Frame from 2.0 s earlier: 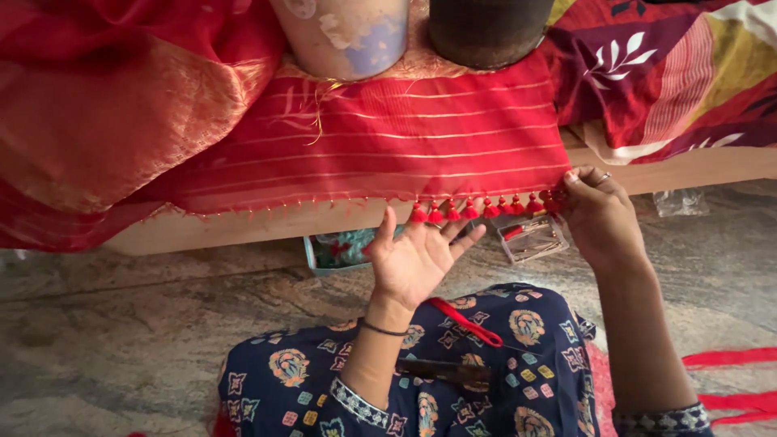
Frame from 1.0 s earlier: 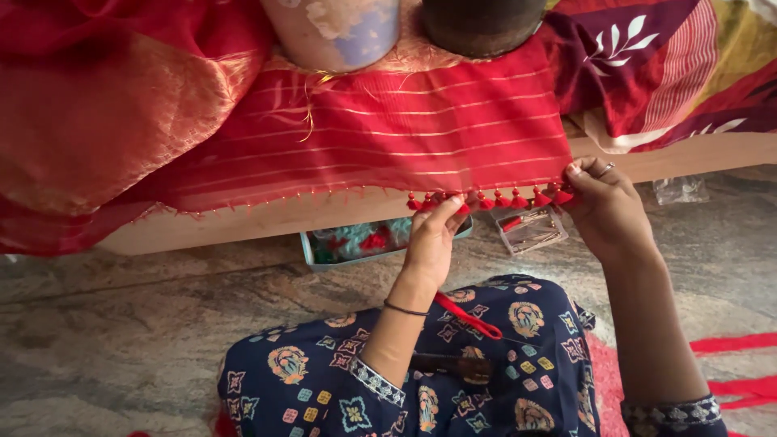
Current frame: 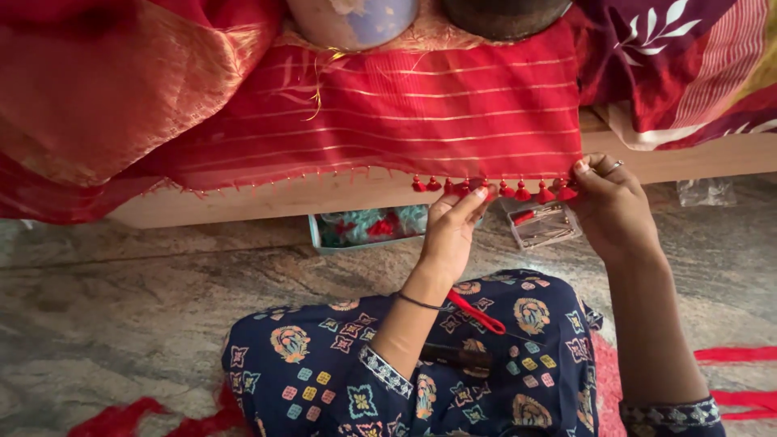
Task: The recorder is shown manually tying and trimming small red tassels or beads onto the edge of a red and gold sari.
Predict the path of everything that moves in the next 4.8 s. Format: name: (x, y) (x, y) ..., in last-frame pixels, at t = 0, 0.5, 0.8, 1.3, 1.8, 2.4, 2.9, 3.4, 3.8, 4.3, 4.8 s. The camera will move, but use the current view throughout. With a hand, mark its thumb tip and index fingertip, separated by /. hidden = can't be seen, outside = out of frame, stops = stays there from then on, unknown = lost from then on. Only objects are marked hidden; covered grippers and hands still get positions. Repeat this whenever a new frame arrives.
red and gold sari: (328, 115) (322, 110) (317, 110) (321, 113) (310, 112) (308, 115) (305, 118) (309, 125) (303, 121) (295, 120) (298, 126)
red thread bundle with needle: (476, 313) (476, 313) (476, 313) (476, 313) (463, 315) (457, 320) (408, 289) (357, 287) (333, 266) (318, 244) (323, 251)
left hand: (479, 193)/(484, 183) (476, 186)/(482, 181) (481, 196)/(480, 185) (496, 202)/(491, 190) (362, 196)/(356, 186) (372, 184)/(377, 178) (379, 188)/(383, 176) (376, 191)/(381, 185) (363, 206)/(363, 207) (350, 211)/(351, 211) (357, 213)/(356, 215)
right hand: (583, 163)/(580, 165) (575, 163)/(571, 164) (575, 161)/(569, 162) (575, 169)/(572, 169) (510, 364)/(506, 355) (510, 356)/(493, 339) (415, 284)/(412, 281) (391, 261)/(389, 256) (374, 216)/(371, 204) (374, 206)/(369, 201) (377, 206)/(376, 205)

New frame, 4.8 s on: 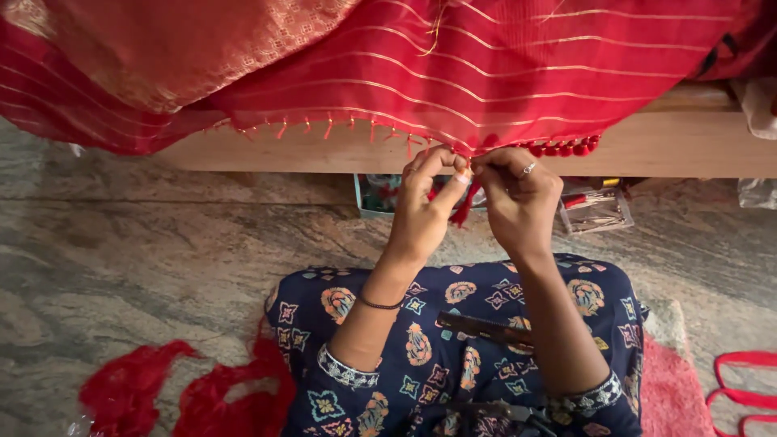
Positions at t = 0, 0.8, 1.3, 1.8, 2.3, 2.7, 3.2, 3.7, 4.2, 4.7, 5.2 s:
red and gold sari: (407, 61) (410, 73) (415, 70) (422, 36) (425, 65) (418, 65) (415, 58) (413, 56) (407, 55) (414, 51) (402, 65)
red thread bundle with needle: (464, 206) (468, 210) (465, 232) (505, 190) (544, 255) (543, 258) (531, 225) (572, 87) (551, 46) (559, 239) (479, 245)
left hand: (467, 170)/(462, 173) (469, 170)/(466, 172) (470, 169)/(465, 168) (486, 160)/(495, 134) (486, 149)/(501, 157) (492, 161)/(511, 164) (484, 153)/(507, 156) (485, 153)/(503, 163) (475, 153)/(496, 157) (474, 167)/(460, 164) (459, 176)/(442, 184)
right hand: (482, 166)/(482, 163) (477, 167)/(477, 164) (474, 165)/(494, 155) (503, 157)/(503, 151) (524, 145)/(522, 137) (528, 123)/(529, 123) (526, 98)/(525, 98) outside outside (602, 252)/(590, 264) (503, 196)/(486, 219)

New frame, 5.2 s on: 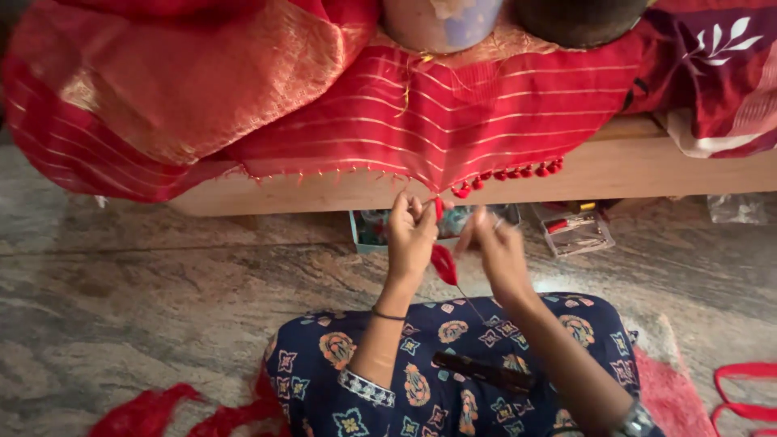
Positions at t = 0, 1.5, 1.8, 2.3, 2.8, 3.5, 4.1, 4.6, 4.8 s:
red thread bundle with needle: (443, 257) (473, 240) (474, 225) (453, 238) (453, 237) (434, 230) (439, 222) (444, 208) (445, 213)
dark comb: (483, 371) (483, 371) (483, 371) (483, 371) (483, 371) (481, 353) (494, 182) (494, 198) (517, 214)
left hand: (435, 203)/(421, 210) (446, 191)/(461, 196) (450, 200)/(461, 200) (444, 208)/(457, 207) (434, 200)/(440, 185) (435, 183)/(449, 186) stops
right hand: (472, 218)/(460, 239) (480, 234)/(455, 239) (498, 255)/(481, 263) (465, 237)/(458, 235) (449, 202)/(439, 199) (492, 366)/(484, 349) (507, 205)/(477, 192) (520, 206)/(499, 195) (516, 222)/(507, 213)

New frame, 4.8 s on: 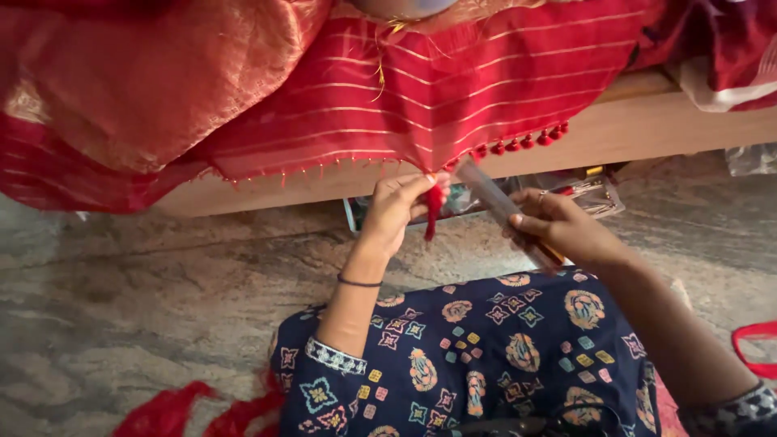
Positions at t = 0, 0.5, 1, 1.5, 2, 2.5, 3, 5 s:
red thread bundle with needle: (433, 211) (422, 204) (426, 222) (431, 228) (429, 213) (431, 228) (422, 225) (430, 209)
dark comb: (507, 214) (501, 212) (501, 207) (499, 245) (490, 366) stops
left hand: (426, 179)/(442, 180) (425, 179)/(430, 174) (429, 176)/(433, 175) (426, 184)/(442, 187) (428, 205)/(441, 204) (427, 198)/(439, 192) (428, 191)/(434, 191) (425, 186)/(428, 185)
right hand: (511, 216)/(501, 207) (500, 202)/(476, 195) (495, 198)/(476, 192) (493, 241)/(474, 234) (453, 206)/(445, 197) (429, 210)/(416, 215) (454, 123)/(448, 110) unknown

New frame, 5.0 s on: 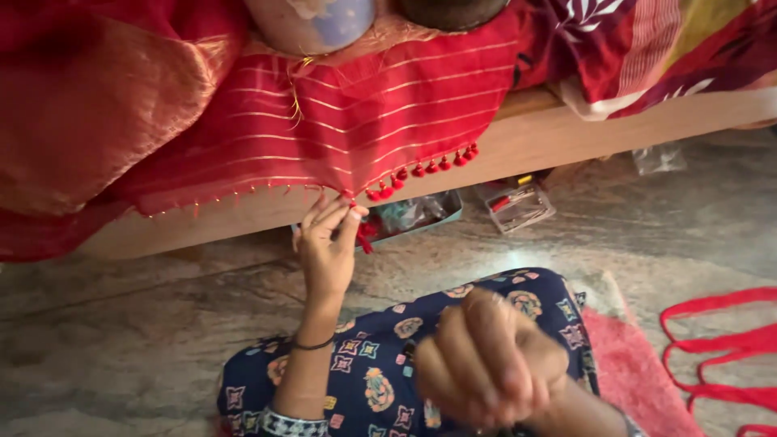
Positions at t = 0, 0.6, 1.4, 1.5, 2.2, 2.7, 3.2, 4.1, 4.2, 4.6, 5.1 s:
red and gold sari: (282, 126) (280, 136) (295, 140) (297, 140) (299, 137) (296, 137) (283, 138) (284, 136) (285, 135) (293, 139) (288, 134)
red thread bundle with needle: (364, 234) (362, 240) (371, 255) (366, 248) (365, 222) (360, 218) (347, 219) (362, 245) (364, 248) (370, 259) (350, 247)
left hand: (357, 213)/(360, 212) (356, 217)/(361, 217) (364, 222)/(373, 222) (366, 222)/(374, 222) (364, 222)/(365, 220) (360, 220)/(368, 221) (348, 223)/(345, 218) (347, 222)/(345, 219) (348, 222)/(346, 219) (357, 224)/(365, 225) (350, 224)/(361, 226)

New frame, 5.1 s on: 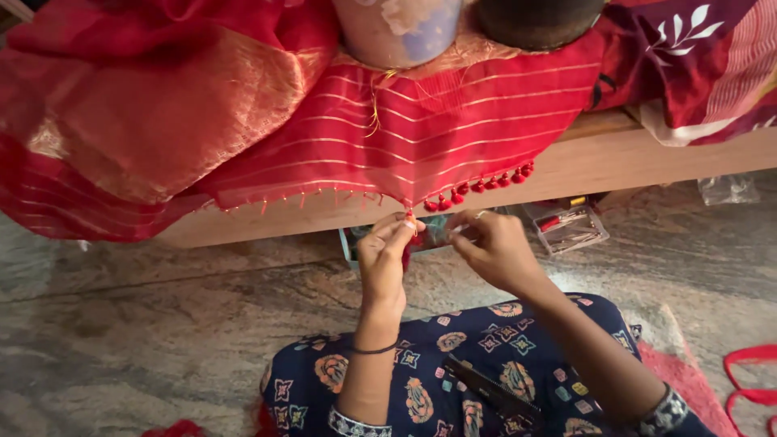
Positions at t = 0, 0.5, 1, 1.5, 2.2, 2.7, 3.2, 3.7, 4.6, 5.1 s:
red thread bundle with needle: (408, 249) (420, 228) (423, 255) (409, 256) (414, 214) (420, 250) (420, 244) (410, 237) (417, 218) (419, 239)
left hand: (409, 226)/(420, 229) (418, 226)/(421, 226) (418, 223)/(418, 223) (416, 226)/(412, 224) (423, 230)/(417, 214) (409, 216)/(410, 213) (414, 223)/(411, 217) (401, 213)/(401, 212) (411, 208)/(408, 208) (412, 210)/(411, 209)
right hand: (454, 232)/(451, 226) (439, 230)/(434, 223) (443, 223)/(438, 219) (432, 216)/(425, 218) (428, 212)/(423, 216) (425, 226)/(426, 223) (431, 222)/(424, 211) (435, 222)/(435, 223) (428, 206)/(429, 195) (433, 217)/(432, 212)

